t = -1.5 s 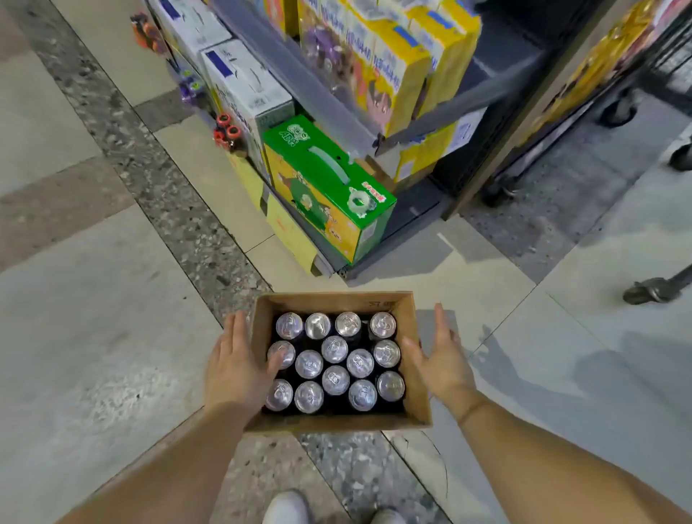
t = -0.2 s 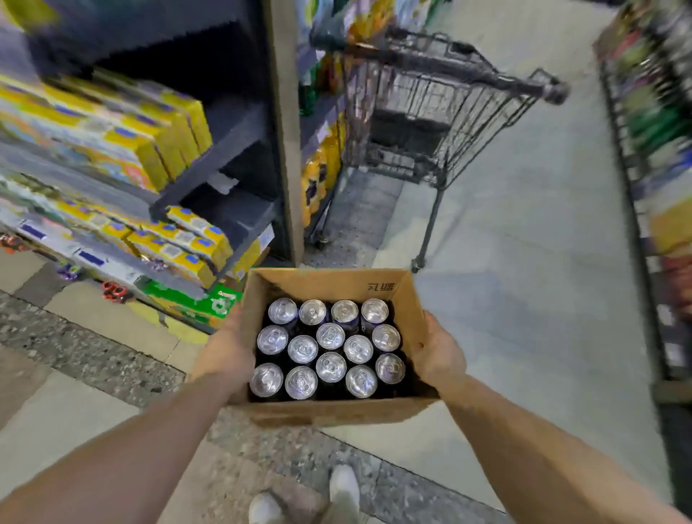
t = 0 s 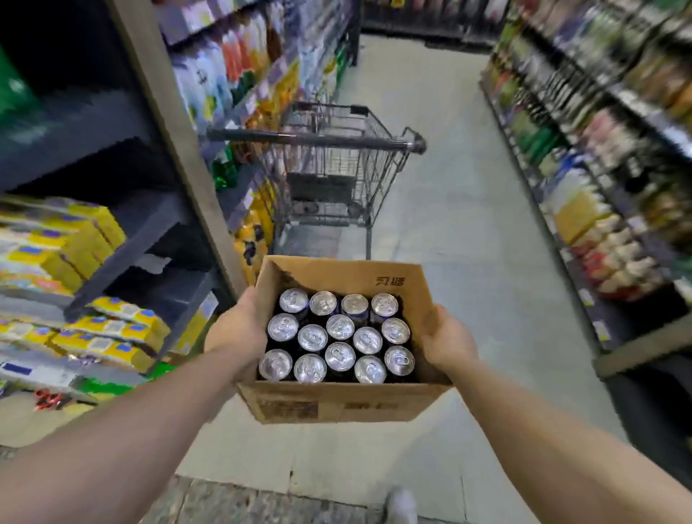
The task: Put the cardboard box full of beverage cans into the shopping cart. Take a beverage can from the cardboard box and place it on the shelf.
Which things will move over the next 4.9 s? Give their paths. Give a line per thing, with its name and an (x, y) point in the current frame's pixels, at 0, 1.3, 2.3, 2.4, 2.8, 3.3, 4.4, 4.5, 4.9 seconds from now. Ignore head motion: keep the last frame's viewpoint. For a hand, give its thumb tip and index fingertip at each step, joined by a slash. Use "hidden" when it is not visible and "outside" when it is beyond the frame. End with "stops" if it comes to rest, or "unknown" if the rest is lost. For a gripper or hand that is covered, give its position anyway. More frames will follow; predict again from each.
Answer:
open cardboard box of cans: (339, 340) (486, 96) (338, 89) (335, 97) (328, 133) (322, 147) (324, 158) stops
black Pepsi Zero Sugar can: (396, 331) (396, 331) (396, 331) (396, 331) (396, 331) (396, 331) (321, 131) (321, 132) (324, 126)
black Pepsi Zero Sugar can: (282, 327) (282, 327) (282, 327) (282, 327) (282, 327) (282, 327) (319, 159) (319, 160) (321, 152)
left hand: (266, 321)/(260, 290) (447, 66)/(440, 61) (327, 63)/(321, 73) (327, 77)/(319, 83) (323, 128)/(310, 131) (326, 155)/(308, 154) (328, 149)/(314, 156) (328, 149)/(315, 157) (330, 142)/(318, 150)
right hand: (419, 328)/(421, 312) (540, 55)/(534, 55) (336, 52)/(331, 56) (332, 62)/(325, 64) (328, 105)/(322, 106) (329, 116)/(316, 112) (329, 142)/(318, 139) (329, 142)/(320, 140) (329, 134)/(320, 134)

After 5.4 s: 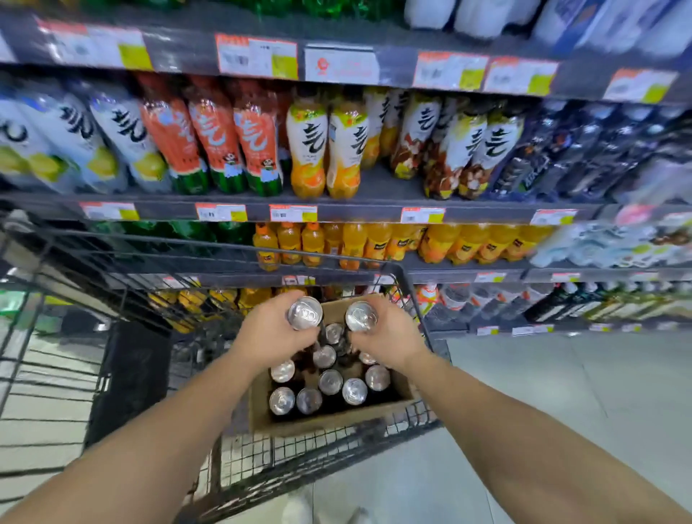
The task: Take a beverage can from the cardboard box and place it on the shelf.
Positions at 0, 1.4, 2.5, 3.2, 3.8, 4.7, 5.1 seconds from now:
black Pepsi Zero Sugar can: (361, 320) outside outside outside outside outside outside
black Pepsi Zero Sugar can: (304, 318) outside outside outside outside outside outside
left hand: (318, 331)/(305, 295) outside outside outside outside outside outside
right hand: (351, 333)/(359, 304) outside outside outside outside outside outside

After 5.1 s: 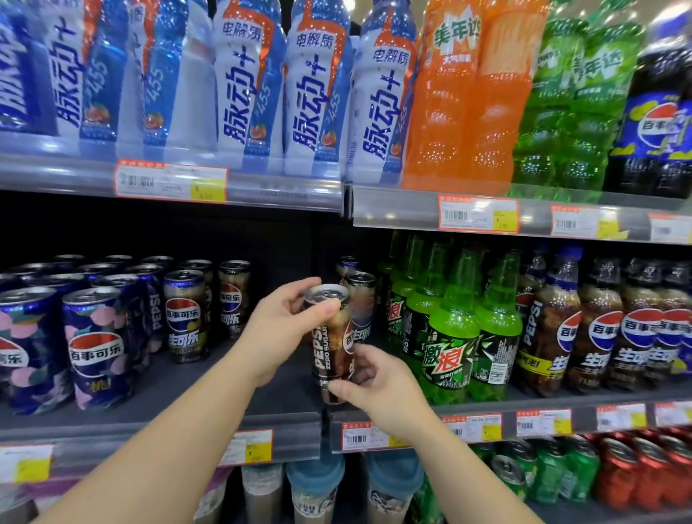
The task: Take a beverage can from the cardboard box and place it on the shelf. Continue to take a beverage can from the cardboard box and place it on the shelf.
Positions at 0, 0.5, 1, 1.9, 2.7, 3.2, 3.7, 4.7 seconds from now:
black Pepsi Zero Sugar can: (331, 344) (363, 330) (365, 325) (361, 321) (360, 315) (308, 337) hidden hidden
left hand: (343, 308)/(324, 279) (279, 327)/(272, 303) (269, 337)/(272, 316) (259, 344)/(257, 319) (252, 353)/(241, 329) outside unknown
right hand: (331, 386)/(340, 355) (348, 364)/(376, 347) (347, 363)/(379, 345) (351, 377)/(346, 356) (344, 365)/(343, 339) (26, 447)/(61, 386) unknown

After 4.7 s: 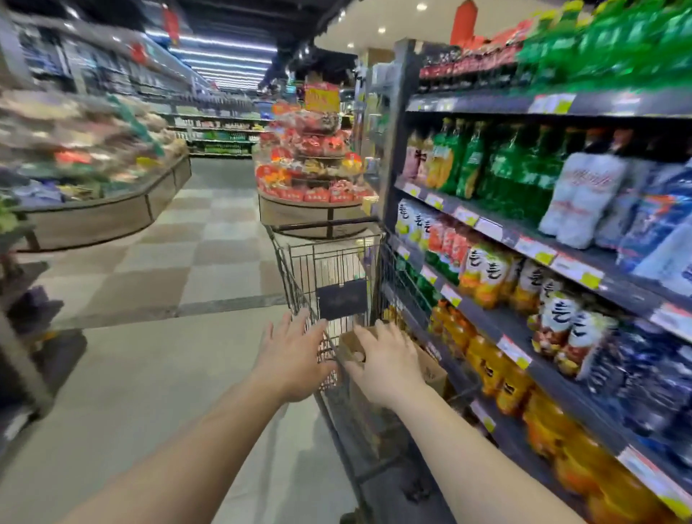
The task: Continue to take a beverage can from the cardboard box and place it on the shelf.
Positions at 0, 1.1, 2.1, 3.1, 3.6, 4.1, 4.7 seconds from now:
blue-rimmed Pepsi can: hidden (395, 331) (400, 375) (397, 326) (383, 315) (387, 313) (423, 280)
blue-rimmed Pepsi can: hidden (403, 339) hidden hidden (394, 377) (403, 356) (430, 299)
left hand: (338, 355)/(325, 311) (389, 307)/(401, 292) (377, 350)/(390, 340) (391, 335)/(408, 323) (376, 322)/(388, 315) (380, 316)/(393, 315) (420, 287)/(445, 286)
right hand: (346, 356)/(357, 320) (409, 326)/(426, 320) (393, 379)/(410, 373) (396, 338)/(421, 328) (393, 386)/(407, 375) (393, 360)/(414, 357) (426, 300)/(448, 301)

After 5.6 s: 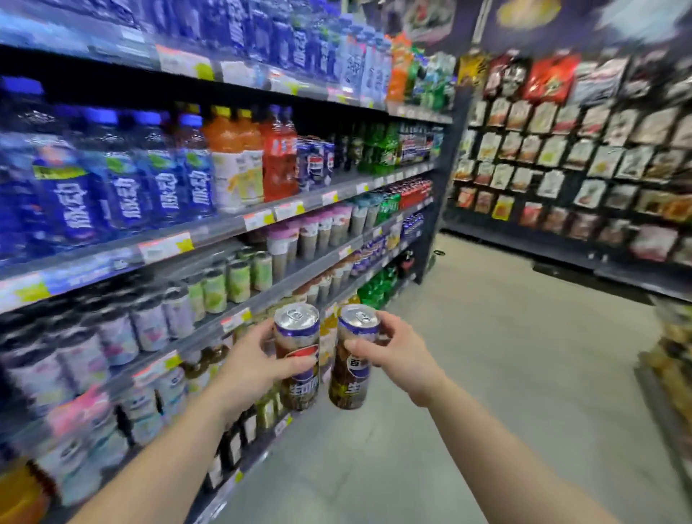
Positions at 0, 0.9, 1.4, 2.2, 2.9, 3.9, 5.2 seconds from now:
blue-rimmed Pepsi can: (296, 355) (387, 206) (373, 155) (350, 159) (354, 155) stops
blue-rimmed Pepsi can: (354, 355) (405, 220) (377, 170) (341, 169) (321, 165) (316, 161) (311, 159)
left hand: (320, 366)/(300, 326) (397, 207)/(387, 199) (380, 153)/(374, 147) (355, 156)/(349, 151) (362, 151)/(348, 149) stops
right hand: (346, 345)/(355, 319) (409, 197)/(410, 196) (390, 148)/(390, 148) (358, 159)/(357, 153) (346, 170)/(350, 175) (344, 174)/(335, 168) (339, 171)/(327, 165)

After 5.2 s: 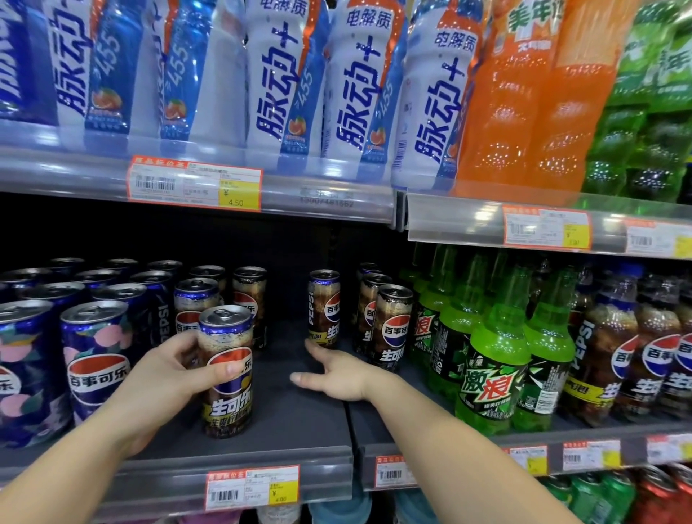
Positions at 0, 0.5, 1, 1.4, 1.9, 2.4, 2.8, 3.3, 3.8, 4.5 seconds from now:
blue-rimmed Pepsi can: (226, 371) (225, 369) (316, 334) (325, 332) (326, 330) (329, 320) (328, 318) (325, 318) (325, 318) hidden
blue-rimmed Pepsi can: (323, 309) (323, 305) (324, 288) (324, 288) (324, 288) (324, 288) (324, 288) (324, 288) (324, 288) hidden
left hand: (243, 379)/(240, 338) (240, 380)/(237, 343) (335, 331)/(319, 311) (343, 347)/(318, 314) (320, 373)/(309, 344) (323, 354)/(311, 326) (322, 352)/(309, 324) (314, 354)/(298, 327) outside unknown
right hand: (292, 376)/(309, 338) (288, 370)/(311, 333) (347, 401)/(354, 356) (350, 411)/(358, 367) (350, 424)/(349, 364) (349, 426)/(351, 372) (340, 433)/(349, 377) (340, 410)/(352, 363) outside unknown

